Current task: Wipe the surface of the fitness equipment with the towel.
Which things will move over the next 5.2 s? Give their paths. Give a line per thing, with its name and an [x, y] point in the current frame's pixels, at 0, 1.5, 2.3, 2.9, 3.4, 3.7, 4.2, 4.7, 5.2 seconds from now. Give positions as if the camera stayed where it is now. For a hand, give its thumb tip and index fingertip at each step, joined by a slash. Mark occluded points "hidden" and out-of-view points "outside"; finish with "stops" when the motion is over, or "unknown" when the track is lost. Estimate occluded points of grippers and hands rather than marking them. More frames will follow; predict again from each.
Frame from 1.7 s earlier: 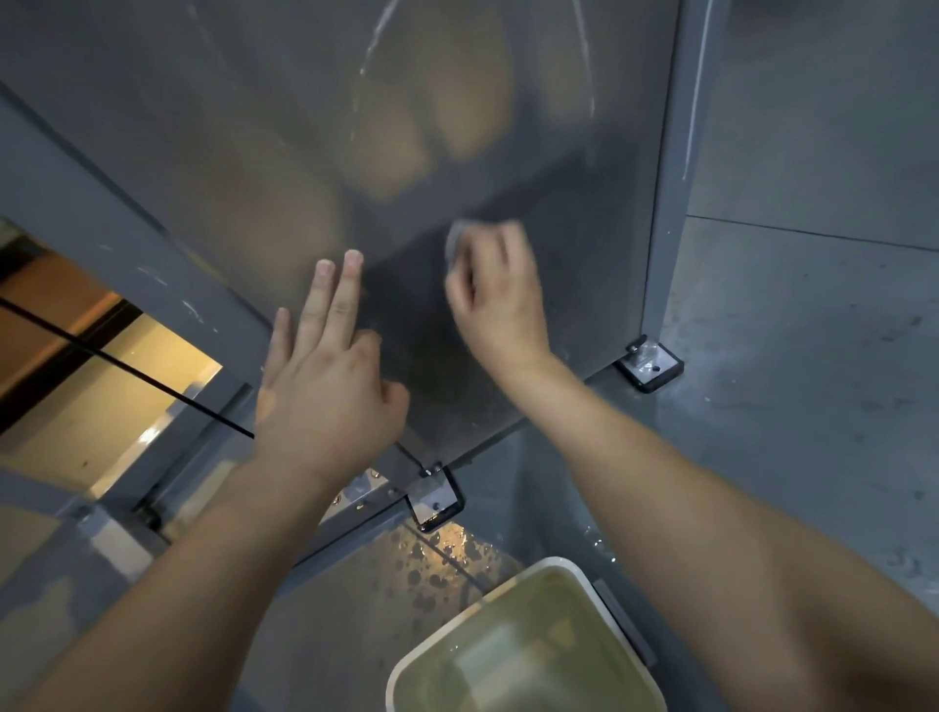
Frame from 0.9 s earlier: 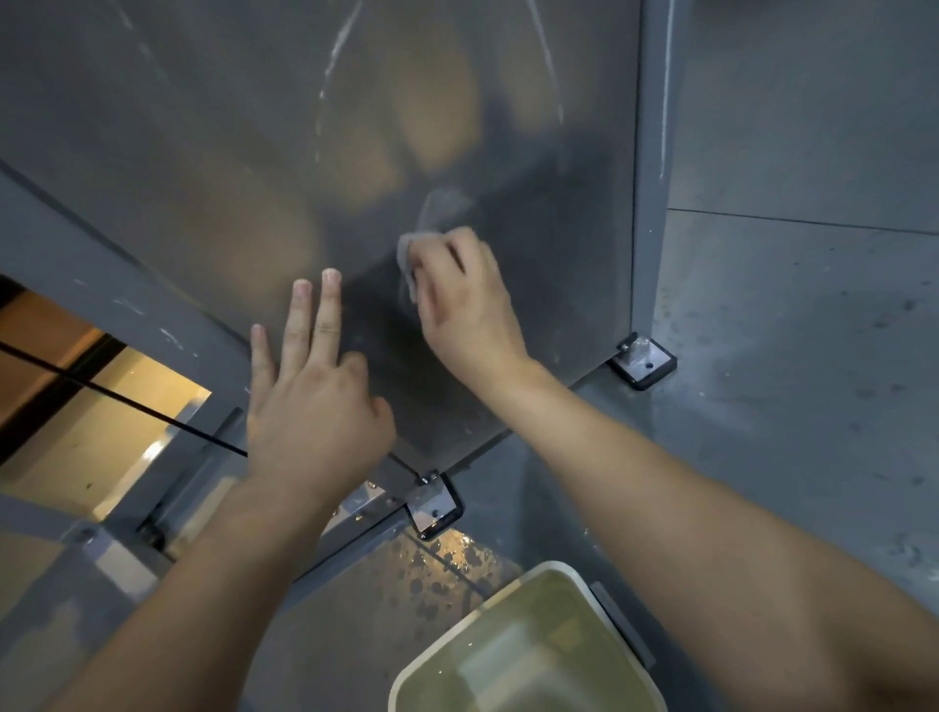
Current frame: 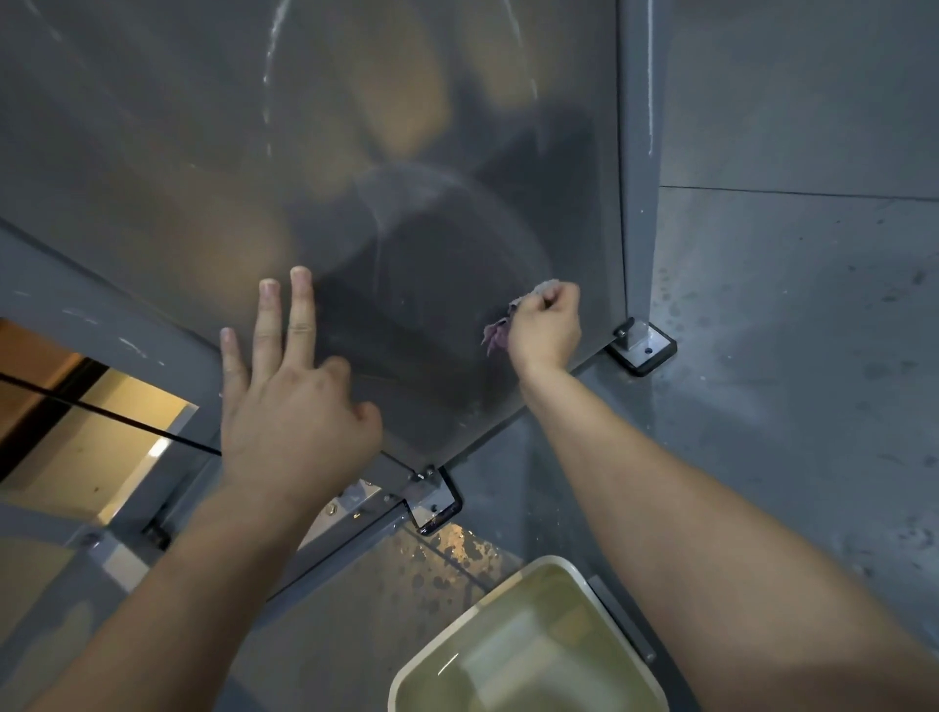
small gray towel: [516, 313] [334, 266] [286, 333] [238, 214] [233, 211] [108, 92] [116, 117] outside [60, 56]
left hand: [356, 395]/[341, 415] [202, 374]/[190, 256] [184, 383]/[162, 263] [148, 341]/[101, 210] [30, 271]/outside outside outside outside outside
right hand: [541, 304]/[539, 298] [366, 286]/[342, 275] [305, 349]/[274, 330] [283, 250]/[228, 219] [274, 250]/[213, 218] [187, 146]/[90, 88] [184, 151]/[109, 119] [117, 32]/[42, 0] [115, 91]/outside

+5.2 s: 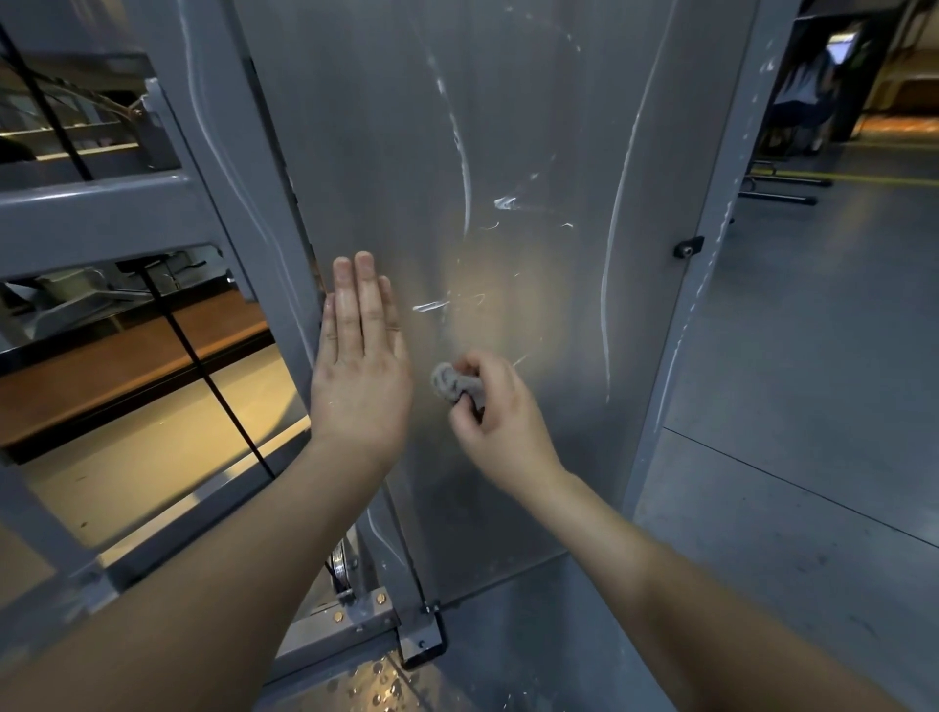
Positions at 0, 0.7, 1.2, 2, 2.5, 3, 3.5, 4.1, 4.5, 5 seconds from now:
small gray towel: [459, 386] [523, 340] [519, 353] [528, 367] [518, 380] [519, 393] [485, 450] [556, 396] [560, 409] [605, 400]
left hand: [375, 365]/[369, 270] [375, 353]/[369, 266] [374, 356]/[369, 266] [377, 352]/[369, 266] [377, 356]/[367, 266] [373, 354]/[369, 266] [372, 352]/[368, 269] [377, 362]/[370, 270] [375, 357]/[370, 268] [401, 376]/[368, 269]
right hand: [469, 400]/[458, 369] [525, 356]/[524, 336] [523, 377]/[515, 354] [515, 372]/[517, 370] [508, 402]/[515, 380] [505, 409]/[513, 407] [489, 462]/[486, 444] [552, 408]/[558, 393] [562, 407]/[567, 402] [610, 396]/[605, 392]

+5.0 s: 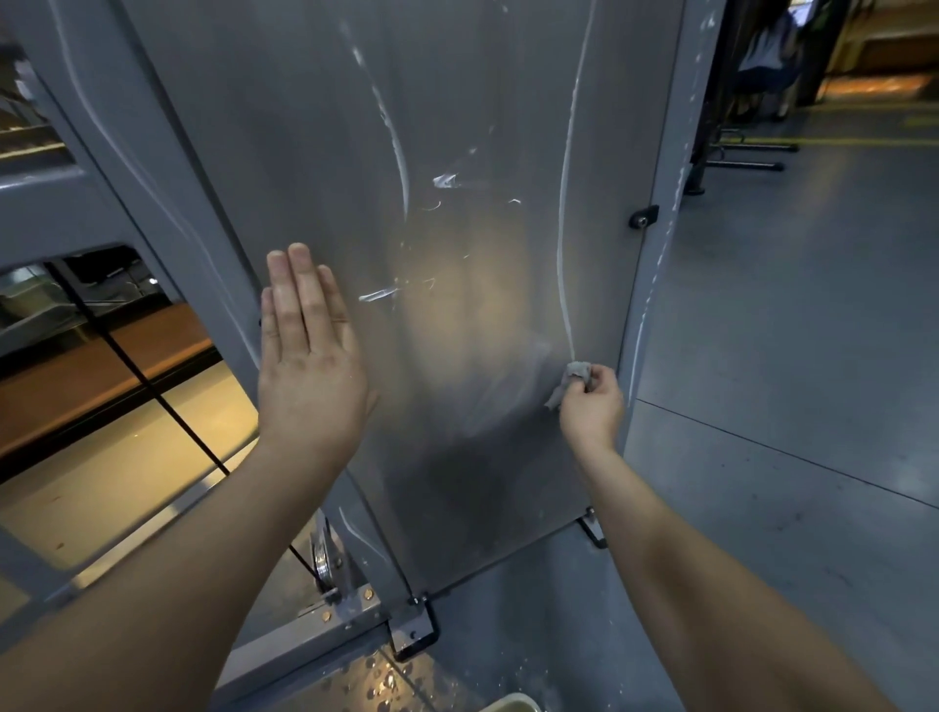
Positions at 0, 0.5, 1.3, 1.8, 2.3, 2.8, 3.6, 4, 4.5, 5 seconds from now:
small gray towel: [572, 380] [575, 360] [553, 266] [563, 198] [568, 164] [574, 118] [562, 144] [488, 240] [488, 157] [443, 185]
left hand: [356, 371]/[303, 262] [346, 365]/[307, 264] [347, 363]/[305, 264] [330, 355]/[300, 264] [328, 354]/[298, 258] [333, 352]/[297, 258] [322, 356]/[300, 258] [330, 362]/[297, 260] [324, 357]/[297, 258] [329, 354]/[297, 259]
right hand: [577, 376]/[572, 372] [579, 361]/[578, 356] [562, 264]/[557, 270] [567, 188]/[564, 181] [581, 165]/[578, 171] [591, 128]/[582, 129] [573, 157]/[562, 152] [506, 253]/[486, 245] [508, 167]/[487, 152] [466, 212]/[441, 196]

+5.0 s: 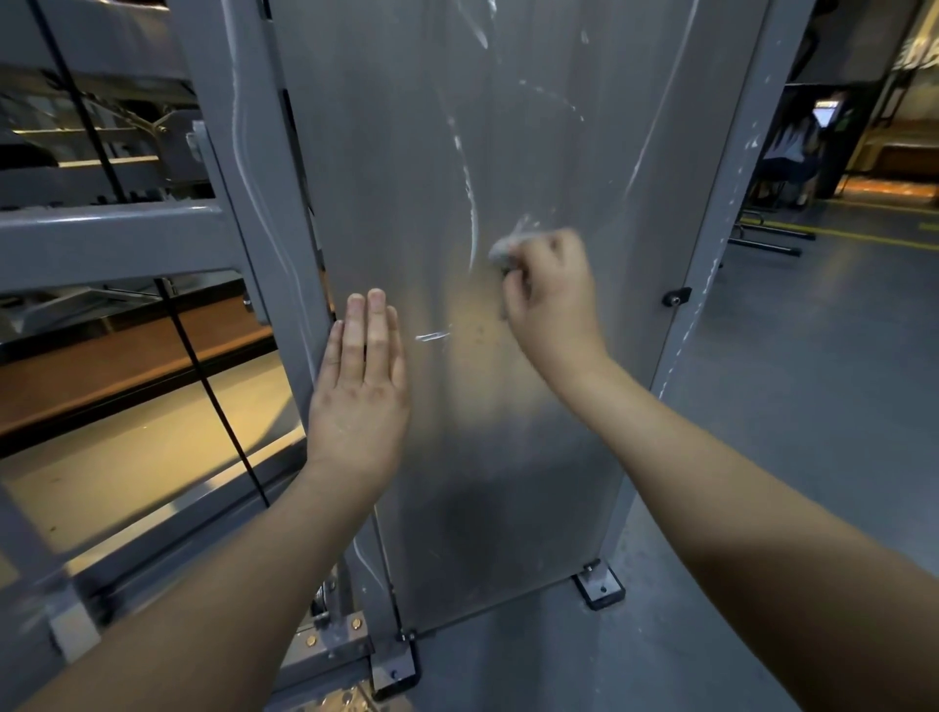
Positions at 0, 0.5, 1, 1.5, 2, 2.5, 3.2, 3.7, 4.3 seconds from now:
small gray towel: [508, 252] [462, 339] [450, 323] [456, 251] [438, 297] [421, 330] [441, 290] [483, 271] [509, 203]
right hand: [524, 277]/[504, 261] [475, 343]/[463, 340] [462, 321]/[453, 321] [474, 262]/[454, 258] [449, 304]/[436, 301] [429, 350]/[415, 347] [460, 300]/[436, 296] [509, 283]/[481, 275] [532, 226]/[505, 201]

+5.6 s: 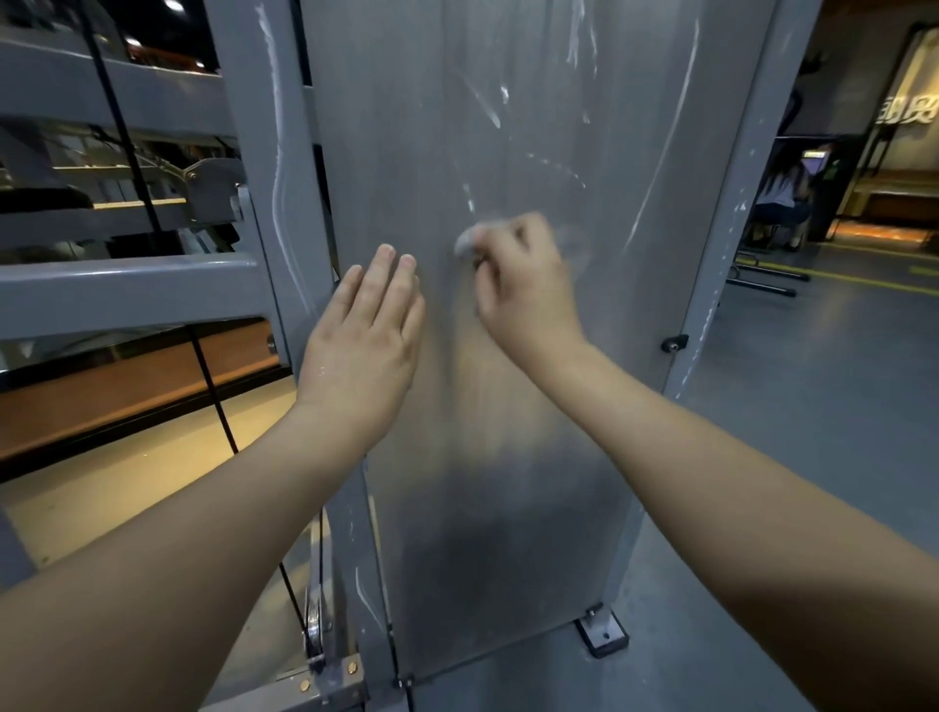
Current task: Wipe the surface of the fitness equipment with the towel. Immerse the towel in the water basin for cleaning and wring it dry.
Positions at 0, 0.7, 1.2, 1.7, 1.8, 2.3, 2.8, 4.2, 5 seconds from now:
small gray towel: [472, 242] [458, 143] [454, 135] [493, 529] [492, 593] outside outside outside outside
left hand: [409, 342]/[409, 261] [412, 340]/[420, 269] [386, 357]/[392, 286] [405, 477]/[407, 431] [415, 570]/[411, 553] outside outside outside outside
right hand: [493, 265]/[468, 249] [485, 150]/[470, 146] [491, 143]/[467, 137] [513, 522]/[493, 523] [499, 573]/[494, 579] outside outside outside outside

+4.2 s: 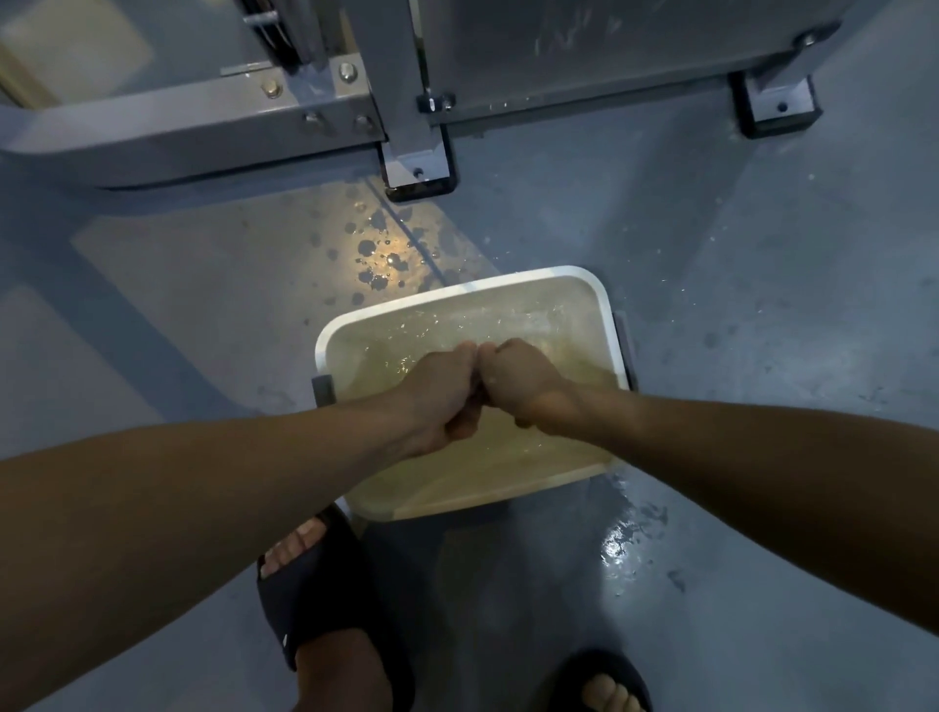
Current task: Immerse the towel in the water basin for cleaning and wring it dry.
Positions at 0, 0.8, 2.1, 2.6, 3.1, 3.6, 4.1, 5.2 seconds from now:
small gray towel: [481, 391] [494, 380] [480, 368] [495, 358] [482, 371] [477, 383] [450, 393] [470, 391]
left hand: [470, 351]/[478, 374] [485, 365]/[471, 362] [461, 339]/[470, 361] [500, 373]/[504, 387] [476, 367]/[488, 369] [458, 377]/[475, 384] [478, 344]/[475, 360] [434, 373]/[440, 374]
right hand: [485, 363]/[477, 389] [506, 355]/[490, 370] [483, 336]/[499, 343] [490, 357]/[497, 339] [480, 361]/[487, 372] [488, 389]/[477, 393] [457, 343]/[456, 393] [513, 363]/[513, 341]

